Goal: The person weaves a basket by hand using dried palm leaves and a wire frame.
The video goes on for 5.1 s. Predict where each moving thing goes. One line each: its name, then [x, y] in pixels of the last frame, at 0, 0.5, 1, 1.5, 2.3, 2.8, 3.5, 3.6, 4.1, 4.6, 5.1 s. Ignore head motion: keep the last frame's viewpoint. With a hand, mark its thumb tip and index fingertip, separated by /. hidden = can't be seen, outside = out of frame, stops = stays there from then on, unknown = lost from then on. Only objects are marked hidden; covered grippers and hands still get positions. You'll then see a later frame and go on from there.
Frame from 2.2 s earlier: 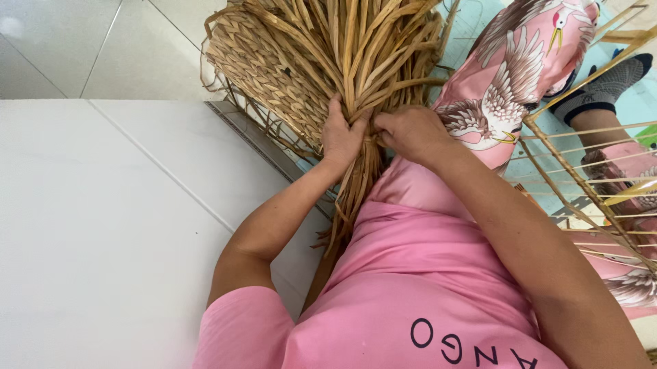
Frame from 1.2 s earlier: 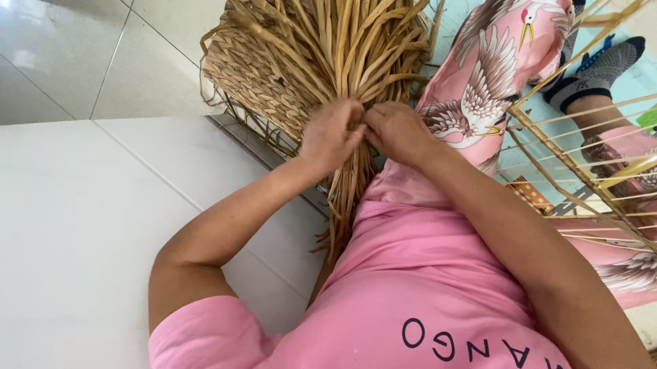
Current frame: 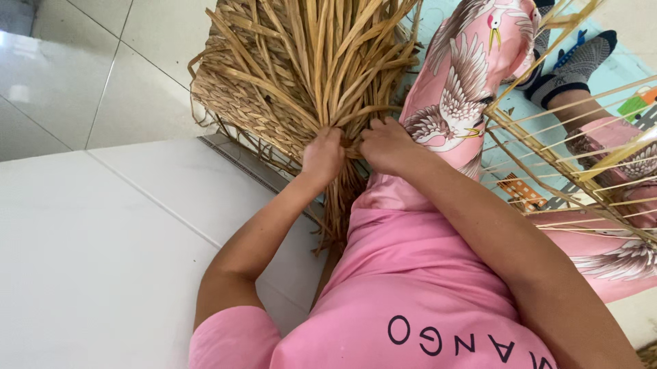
bundle of dried palm leaves: [328, 82] [328, 84] [331, 84] [334, 85] [330, 84] [334, 85] [335, 87] [332, 87] [308, 85] [322, 93] [333, 92]
left hand: [340, 145]/[339, 135] [345, 142]/[339, 135] [347, 152]/[346, 146] [339, 148]/[341, 139] [289, 128]/[296, 139] [332, 138]/[330, 139] [355, 162]/[328, 147] [338, 160]/[324, 148] [295, 141]/[283, 109] [323, 155]/[296, 124] [336, 159]/[313, 131]
right hand: [375, 158]/[373, 158] [356, 144]/[353, 131] [357, 148]/[352, 136] [388, 101]/[377, 88] [367, 162]/[360, 155] [358, 155]/[360, 146] [365, 172]/[369, 167] [369, 172]/[371, 166] [372, 196]/[373, 197] [334, 155]/[327, 128] [348, 157]/[352, 150]

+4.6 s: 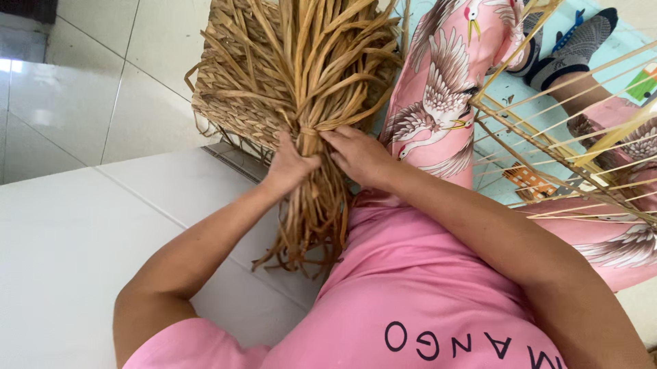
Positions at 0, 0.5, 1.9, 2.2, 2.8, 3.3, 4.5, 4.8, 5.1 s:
bundle of dried palm leaves: [306, 92] [316, 91] [294, 107] [286, 109] [279, 112] [290, 98] [317, 102] [307, 99] [325, 108]
left hand: [319, 156]/[292, 127] [333, 159]/[310, 134] [318, 206]/[316, 201] [388, 181]/[390, 173] [349, 94]/[334, 69] [356, 110]/[363, 92] [411, 130]/[409, 117] [360, 67]/[364, 68] [321, 75]/[316, 75]
right hand: [330, 155]/[321, 129] [344, 157]/[348, 149] [372, 193]/[365, 175] [413, 184]/[403, 163] [404, 184]/[393, 168] [401, 185]/[391, 170] [400, 183]/[390, 170] [403, 182]/[394, 167] [408, 178]/[400, 165]

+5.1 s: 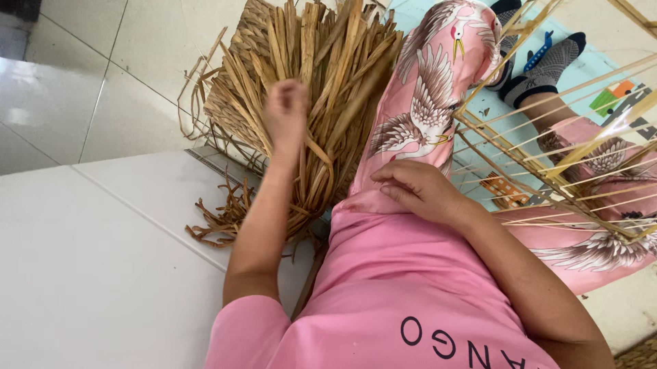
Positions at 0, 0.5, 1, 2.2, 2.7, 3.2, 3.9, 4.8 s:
bundle of dried palm leaves: [308, 118] [308, 125] [302, 131] [362, 108] stops
single dried palm leaf strip: hidden hidden hidden [390, 54] [523, 169] [564, 201] [624, 247] [626, 228]
gold wire basket frame with thin stakes: [565, 128] [565, 128] [565, 128] [565, 128] [565, 128] [565, 128] outside outside
left hand: [304, 86]/[299, 85] [292, 82]/[288, 72] [298, 203]/[299, 199] [367, 91]/[365, 83] [338, 130]/[340, 124] [370, 120]/[373, 114] [606, 247]/[612, 244] [619, 230]/[615, 220]
right hand: [385, 192]/[377, 179] [388, 193]/[380, 182] [388, 192]/[380, 181] [446, 159]/[437, 153] unknown

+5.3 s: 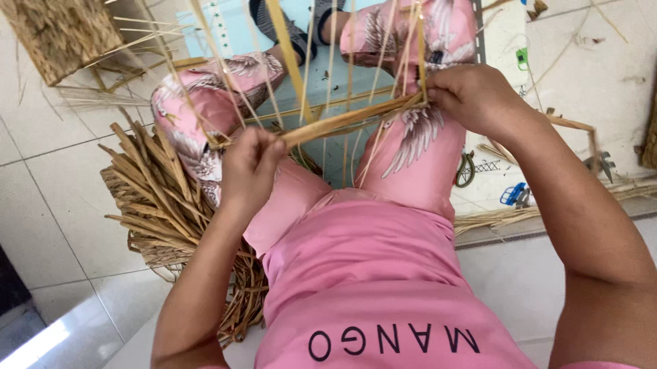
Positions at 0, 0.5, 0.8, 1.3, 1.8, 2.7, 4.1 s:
single dried palm leaf strip: [385, 109] [382, 117] [383, 111] [382, 115] [420, 111] [392, 111] [384, 94]
gold wire basket frame with thin stakes: [293, 62] [290, 67] [282, 65] [276, 61] [276, 54] [281, 48] [273, 55]
left hand: [278, 144]/[276, 146] [254, 163]/[253, 165] [241, 158]/[241, 157] [330, 138]/[333, 119] [404, 113]/[402, 62] [237, 83]/[177, 38] [378, 140]/[384, 125]
right hand: [430, 95]/[424, 88] [433, 103]/[433, 98] [449, 113]/[424, 89] [416, 111]/[414, 98] [422, 115]/[424, 105] [400, 105]/[404, 95] [395, 94]/[396, 87]

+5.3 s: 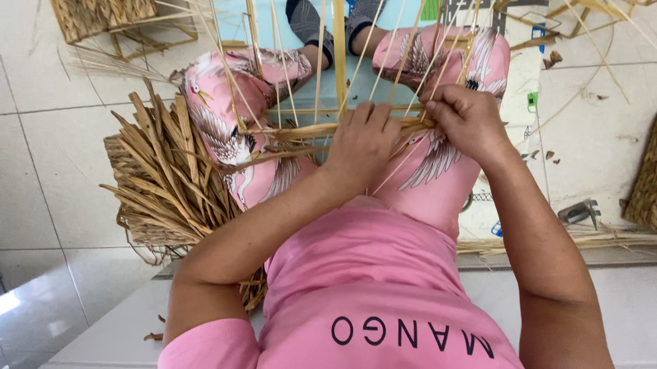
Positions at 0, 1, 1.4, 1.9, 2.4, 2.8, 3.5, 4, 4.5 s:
single dried palm leaf strip: [406, 125] [401, 110] [390, 120] [377, 129] [385, 127] [376, 124] [377, 127] [372, 127] [369, 127]
left hand: [389, 136]/[389, 126] [378, 148]/[384, 134] [420, 107]/[421, 91] [375, 152]/[366, 95] [368, 126]/[366, 120] [362, 127]/[366, 118] [377, 131]/[375, 122] [348, 139]/[350, 122] [345, 146]/[349, 126]
right hand: [431, 105]/[426, 102] [409, 115]/[415, 113] [415, 134]/[417, 128] [400, 126]/[387, 112] [404, 108]/[398, 103] [376, 126]/[385, 117] [387, 118]/[391, 114] [385, 108]/[382, 99] [386, 107]/[386, 99]

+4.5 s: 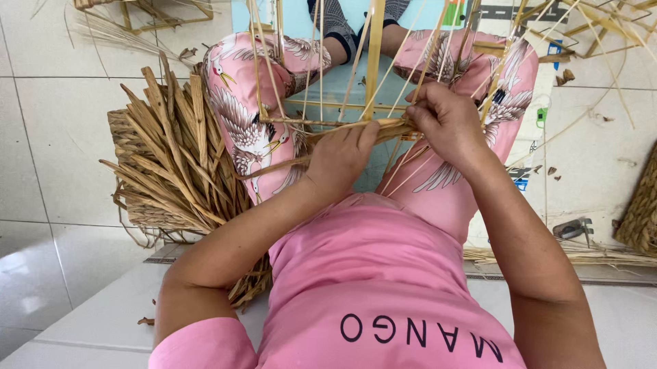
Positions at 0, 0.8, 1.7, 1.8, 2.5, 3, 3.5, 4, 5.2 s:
single dried palm leaf strip: [392, 128] [387, 125] [385, 131] [377, 131] [370, 123] [371, 120] [373, 126] [372, 126] [356, 124]
gold wire basket frame with thin stakes: [375, 53] [374, 53] [374, 52] [374, 53] [376, 54] [379, 52] [384, 53] [388, 51] [383, 55]
left hand: [366, 144]/[373, 124] [387, 125]/[390, 114] [359, 128]/[366, 119] [354, 127]/[357, 121] [353, 125]/[342, 117] [359, 139]/[366, 128] [369, 99]/[364, 81] [351, 131]/[349, 123] [340, 122]/[337, 118]
right hand: [412, 109]/[413, 102] [401, 121]/[399, 115] [391, 133]/[382, 120] [386, 128]/[385, 123] [394, 105]/[398, 98] [382, 109]/[391, 104] [389, 97]/[394, 90] [389, 109]/[389, 92] [367, 119]/[374, 105]

